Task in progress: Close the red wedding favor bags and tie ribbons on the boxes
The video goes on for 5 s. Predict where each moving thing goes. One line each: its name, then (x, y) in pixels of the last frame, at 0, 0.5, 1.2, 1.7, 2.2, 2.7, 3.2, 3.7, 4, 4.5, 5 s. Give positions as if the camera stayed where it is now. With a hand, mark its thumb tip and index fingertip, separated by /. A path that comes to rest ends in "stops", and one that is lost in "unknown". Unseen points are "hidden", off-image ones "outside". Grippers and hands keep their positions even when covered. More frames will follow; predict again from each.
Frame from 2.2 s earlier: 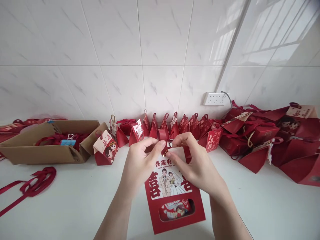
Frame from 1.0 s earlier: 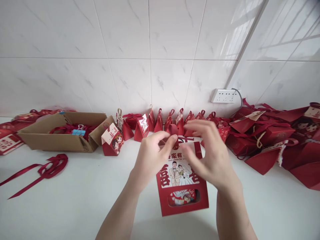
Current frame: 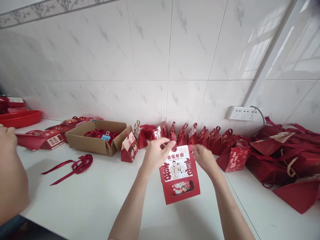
red favor bag with bride-and-groom print and window: (179, 173) (190, 188) (199, 194) (194, 193) (195, 193) (197, 194) (198, 194) (196, 190) (194, 193) (212, 220) outside
left hand: (175, 141)/(172, 151) (188, 150)/(181, 161) (190, 158)/(192, 153) (188, 154)/(188, 153) (187, 154)/(187, 154) (192, 153)/(191, 155) (195, 155)/(193, 161) (194, 153)/(193, 159) (193, 153)/(192, 158) (214, 171)/(207, 174) (220, 193)/(216, 201)
right hand: (196, 143)/(193, 148) (191, 159)/(190, 161) (199, 158)/(204, 165) (197, 158)/(203, 165) (196, 158)/(201, 162) (196, 158)/(202, 163) (197, 160)/(199, 165) (197, 157)/(199, 162) (198, 156)/(198, 162) (233, 193)/(226, 189) outside/(244, 205)

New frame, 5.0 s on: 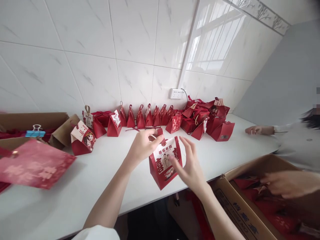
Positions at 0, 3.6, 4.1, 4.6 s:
red floral favor bag with gold characters: (36, 163) (162, 166) stops
left hand: (164, 135)/(163, 141) (159, 158)/(153, 161) (159, 158)/(154, 161) (160, 159)/(156, 161)

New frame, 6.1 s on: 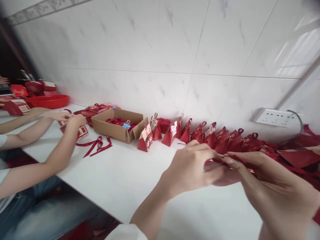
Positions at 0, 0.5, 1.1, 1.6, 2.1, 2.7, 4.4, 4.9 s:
red floral favor bag with gold characters: (229, 170) (210, 168) (218, 179) (219, 177) (216, 174) (220, 178) (210, 199) outside
left hand: (225, 168)/(220, 167) (216, 152)/(216, 155) (211, 141)/(211, 147) (212, 142)/(212, 150) (217, 147)/(218, 155) (222, 154)/(222, 157) (224, 162)/(213, 158) outside
right hand: (227, 157)/(227, 156) (216, 146)/(219, 146) (220, 154)/(221, 146) (219, 154)/(220, 149) (223, 152)/(223, 154) (227, 156)/(226, 160) (209, 162)/(192, 159) outside

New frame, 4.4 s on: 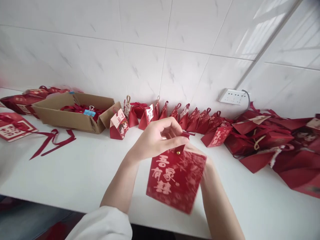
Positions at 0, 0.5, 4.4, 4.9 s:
red floral favor bag with gold characters: (176, 179) outside hidden hidden
red favor bag with cartoon couple and cream flap: (119, 125) (119, 125) (118, 126) (168, 152)
left hand: (189, 141)/(180, 139) outside (120, 114)/(118, 114) (168, 130)/(164, 124)
right hand: (178, 144)/(164, 142) outside unknown

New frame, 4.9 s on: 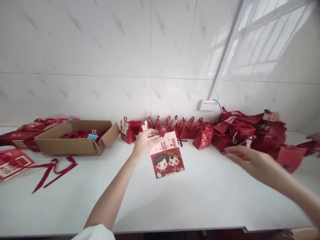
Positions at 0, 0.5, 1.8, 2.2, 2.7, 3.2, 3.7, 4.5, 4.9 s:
red favor bag with cartoon couple and cream flap: (166, 155) (188, 155) (188, 156) (187, 156) (187, 154) (188, 155) (189, 152) stops
left hand: (163, 139)/(159, 135) (188, 144)/(185, 142) (178, 133)/(168, 144) (178, 133)/(168, 143) (179, 133)/(171, 145) (183, 135)/(183, 144) (184, 139)/(183, 139) (184, 139)/(184, 142) (182, 140)/(184, 141)
right hand: (219, 151)/(217, 149) (187, 135)/(185, 136) (186, 138)/(182, 136) (185, 139)/(182, 138) (185, 138)/(185, 133) (186, 139)/(189, 139) (190, 136)/(192, 135) (190, 137)/(194, 137) (189, 137)/(194, 138)

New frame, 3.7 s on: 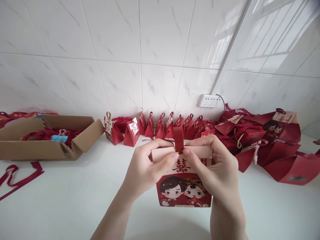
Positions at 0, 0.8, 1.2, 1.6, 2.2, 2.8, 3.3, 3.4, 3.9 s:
left hand: (177, 154)/(175, 152) (176, 155)/(176, 158) (174, 157)/(177, 157) (172, 156)/(174, 155) (175, 154)/(173, 150) (177, 156)/(178, 159) (178, 153)/(178, 153) (177, 150)/(176, 150) (176, 163)/(179, 146)
right hand: (185, 151)/(189, 149) (186, 152)/(193, 153) (185, 152)/(192, 154) (182, 153)/(189, 154) (180, 151)/(186, 153) (186, 154)/(194, 157) (186, 149)/(193, 152) (185, 148)/(190, 149) (194, 140)/(191, 144)

